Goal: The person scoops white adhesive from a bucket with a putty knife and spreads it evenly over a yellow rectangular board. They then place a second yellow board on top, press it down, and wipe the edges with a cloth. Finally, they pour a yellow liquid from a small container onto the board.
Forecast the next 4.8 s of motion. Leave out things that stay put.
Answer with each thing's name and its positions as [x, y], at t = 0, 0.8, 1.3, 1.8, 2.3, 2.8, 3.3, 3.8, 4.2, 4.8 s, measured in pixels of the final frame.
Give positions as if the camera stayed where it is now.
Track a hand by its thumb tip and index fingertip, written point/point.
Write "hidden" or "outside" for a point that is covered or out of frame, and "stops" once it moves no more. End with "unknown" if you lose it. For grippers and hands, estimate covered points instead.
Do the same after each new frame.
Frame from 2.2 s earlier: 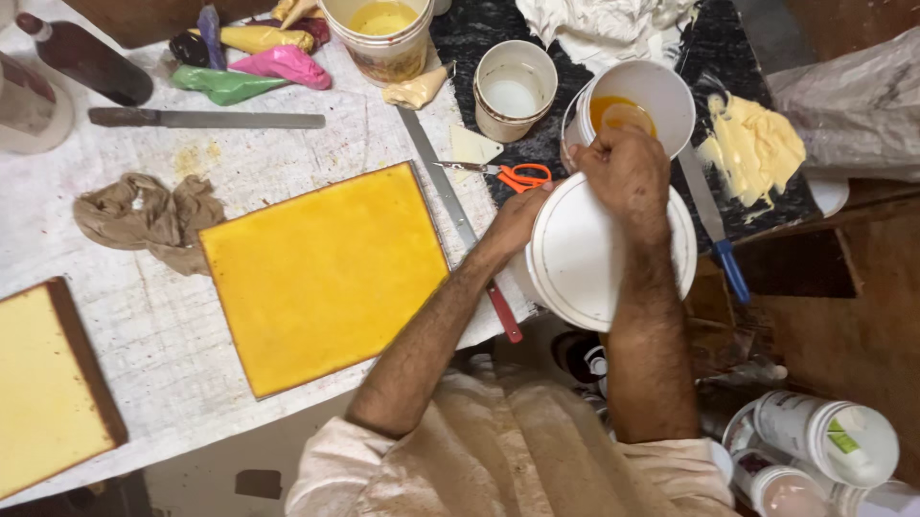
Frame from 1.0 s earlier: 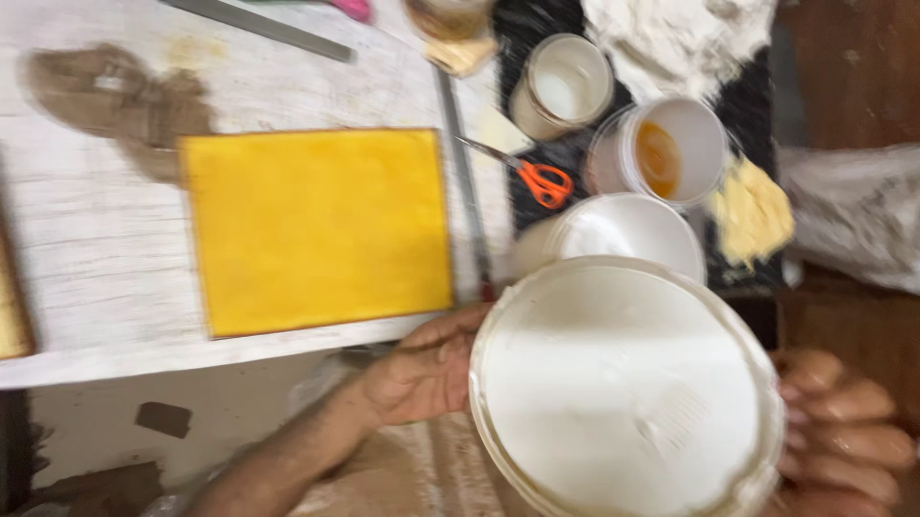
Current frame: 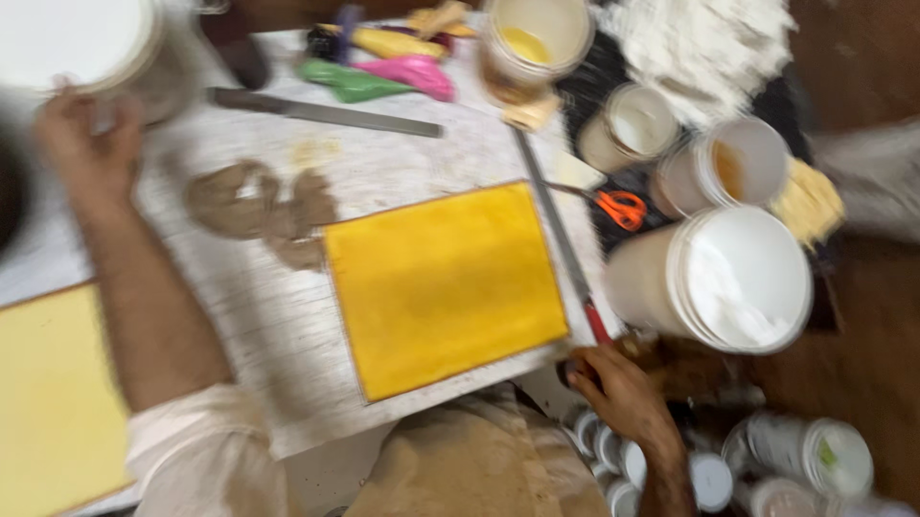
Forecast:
large white bucket of white cream: [714, 280] [714, 280] [704, 254] [718, 265] stops
blue-handled palette knife: [723, 234] [723, 234] [714, 226] [703, 243] [707, 337] [602, 291] [464, 229] [290, 354] [387, 389] [336, 352]
brown cloth rag: [266, 208] [266, 208] [266, 208] [266, 208] [266, 208] [330, 182] [277, 287] [322, 385] [177, 394] [287, 373]
left hand: [85, 86]/[80, 73] [512, 274]/[507, 261] [638, 260]/[621, 235] [613, 266]/[596, 246] [454, 261]/[440, 243] [349, 210]/[328, 165] [235, 318]/[256, 294] [311, 374]/[316, 365] [171, 370]/[196, 355] [334, 356]/[330, 339]
right hand: [573, 375]/[578, 356] [758, 347]/[763, 336] [760, 292]/[769, 269] [757, 303]/[765, 279] [720, 353]/[726, 325] [665, 375]/[674, 362] [505, 342]/[496, 340] [395, 430]/[396, 411] [487, 455]/[495, 454] [430, 436]/[429, 430]

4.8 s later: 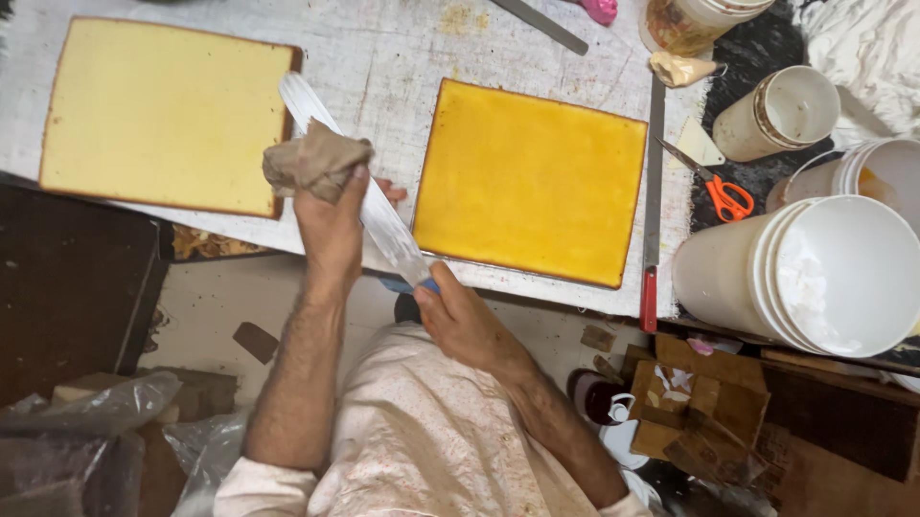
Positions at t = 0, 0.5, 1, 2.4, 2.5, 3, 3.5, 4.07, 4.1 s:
large white bucket of white cream: [805, 276] [805, 276] [805, 276] [825, 291] [828, 292] [824, 291] [816, 296] [827, 296] [830, 296]
blue-handled palette knife: [369, 205] [518, 292] outside [827, 352] [787, 333] [809, 329] [765, 328] [731, 339] [748, 362]
brown cloth rag: [315, 162] outside [465, 21] stops
left hand: [363, 170]/[366, 155] outside [581, 119]/[585, 115] [840, 313]/[809, 268] [842, 309]/[809, 265] [845, 303]/[805, 262] [841, 311]/[805, 268] stops
right hand: [417, 290]/[420, 291] [554, 401]/[550, 394] outside/[745, 489] [773, 378]/[799, 351] [760, 362]/[787, 324] [771, 342]/[764, 335] [761, 347]/[774, 313] [740, 372]/[751, 337] [750, 368]/[759, 338]

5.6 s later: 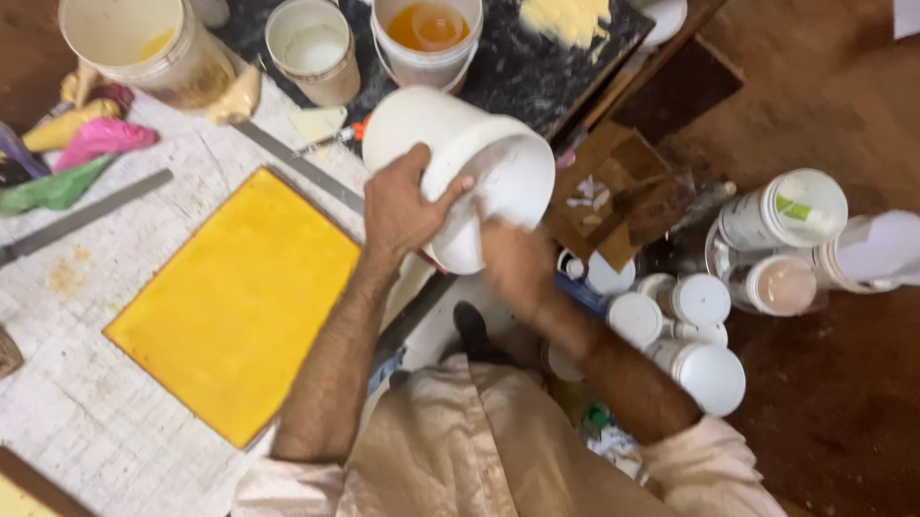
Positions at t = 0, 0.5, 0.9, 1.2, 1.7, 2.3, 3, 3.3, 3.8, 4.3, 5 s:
large white bucket of white cream: [460, 172] [453, 177] [456, 175] [462, 165] [448, 171] [460, 174] [445, 137] [435, 153] [425, 160] [440, 176] [435, 134]
blue-handled palette knife: [483, 215] [494, 215] [497, 237] [517, 174] [551, 147] [484, 218] [514, 203] [493, 244] [475, 258] [528, 250] [542, 234]
left hand: [462, 175]/[415, 176] [466, 179]/[422, 175] [466, 170]/[417, 173] [468, 175]/[422, 174] [463, 184]/[413, 185] [472, 183]/[420, 181] [444, 165]/[399, 178] [427, 154]/[386, 177] [425, 166]/[384, 186] [476, 209]/[431, 187] [382, 154]/[388, 169]
right hand: [479, 250]/[464, 221] [481, 233]/[482, 203] [491, 242]/[490, 211] [486, 246]/[482, 215] [489, 245]/[487, 221] [482, 249]/[486, 238] [508, 244]/[493, 210] [519, 313]/[499, 255] [491, 286]/[485, 283] [556, 271]/[532, 246] [560, 298]/[547, 255]

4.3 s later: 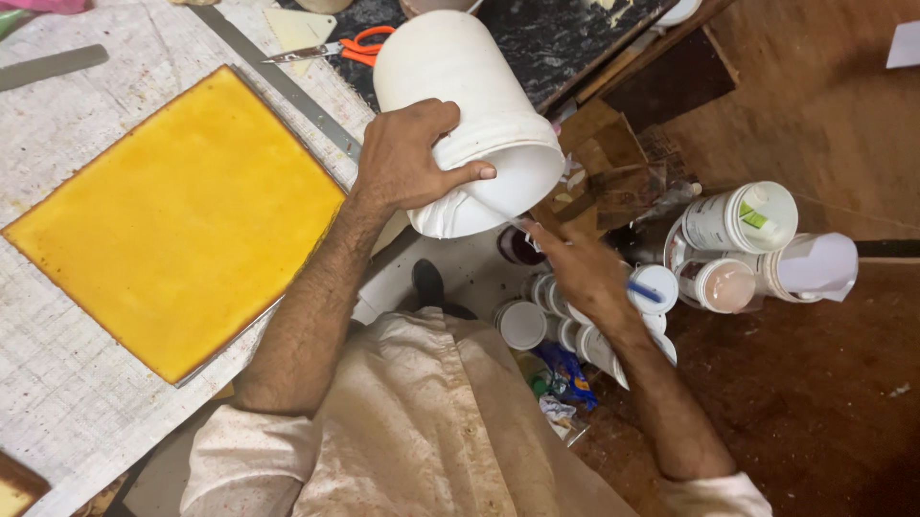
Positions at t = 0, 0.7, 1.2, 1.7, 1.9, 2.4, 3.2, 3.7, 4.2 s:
large white bucket of white cream: [467, 126] [463, 76] [422, 87] stops
blue-handled palette knife: [526, 225] [558, 213] [301, 173] [290, 180] [265, 200] [232, 226] [298, 121] [273, 203] [194, 243]
left hand: [493, 172]/[445, 138] [391, 86]/[393, 106] [172, 353]/[135, 354] [234, 380]/[131, 368] [232, 379]/[125, 367] [232, 380]/[125, 366] [227, 380]/[126, 366] [229, 379]/[131, 364] [231, 376]/[136, 360]
right hand: [550, 253]/[532, 222] [565, 283]/[558, 236] [353, 256]/[337, 211] [336, 230]/[322, 197] [304, 250]/[294, 219] [279, 262]/[260, 232] [348, 173]/[327, 142] [317, 229]/[287, 205] [257, 273]/[220, 247]

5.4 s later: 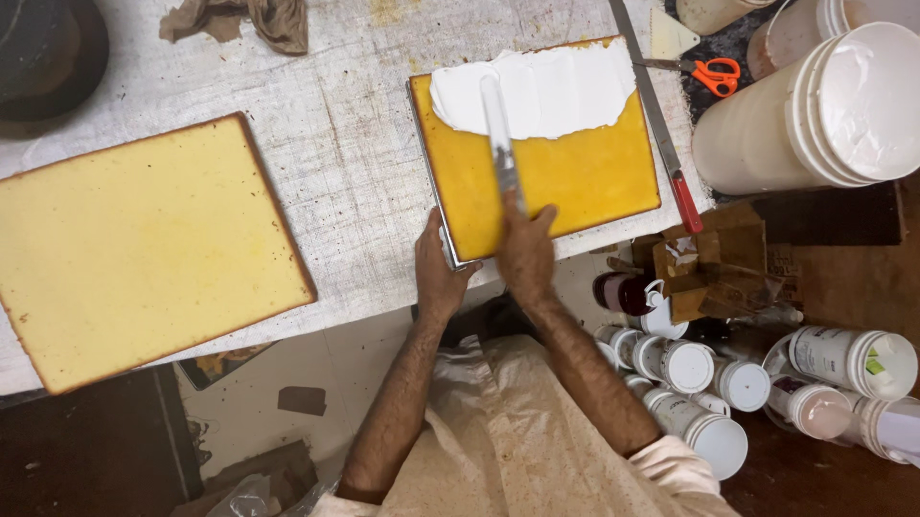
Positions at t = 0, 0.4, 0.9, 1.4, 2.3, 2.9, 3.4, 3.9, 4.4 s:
blue-handled palette knife: [503, 155] [485, 167] [582, 139] [652, 118] [646, 98] [494, 115] [667, 130] [466, 161] [641, 141]
left hand: [482, 266]/[436, 214] [478, 267]/[430, 216] [469, 269]/[424, 218] [471, 279]/[424, 228] [477, 273]/[436, 219] [478, 271]/[440, 219] [473, 273]/[432, 223] stops
right hand: [504, 216]/[510, 190] [508, 220]/[505, 190] [606, 191]/[596, 163] [665, 177]/[659, 146] [653, 172]/[656, 128] [526, 137]/[500, 111] [669, 189]/[670, 158] [502, 216]/[492, 186] [649, 189]/[647, 163]

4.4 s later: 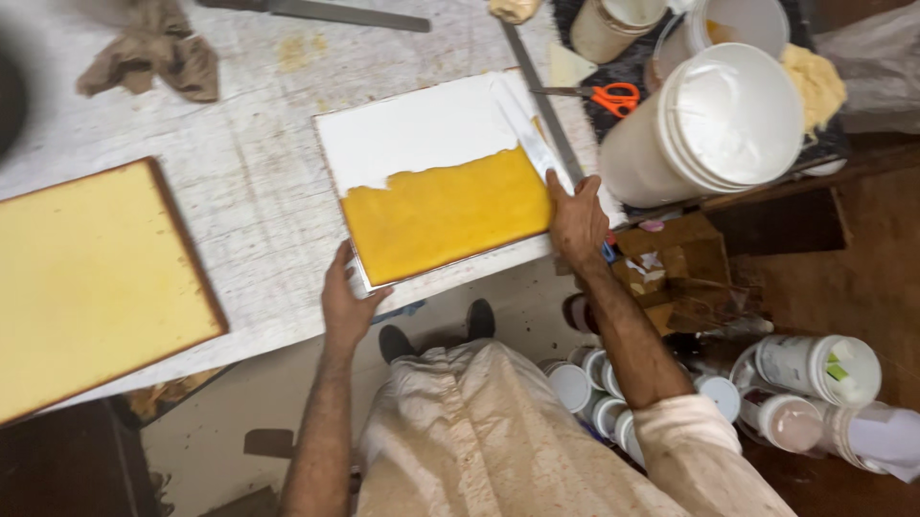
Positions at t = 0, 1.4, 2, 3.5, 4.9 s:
large white bucket of white cream: [707, 125] [719, 122] [736, 149] [727, 149] [692, 120]
blue-handled palette knife: [539, 151] [786, 268] [748, 241] [663, 272] [528, 180]
left hand: [392, 287]/[344, 241] [697, 75]/[655, 87] [719, 185]/[697, 143] [730, 194]/[687, 162] [362, 273]/[325, 238]
right hand: [553, 196]/[548, 171] [802, 352]/[812, 308] [749, 262]/[726, 233] [685, 297]/[674, 274] [549, 221]/[543, 203]

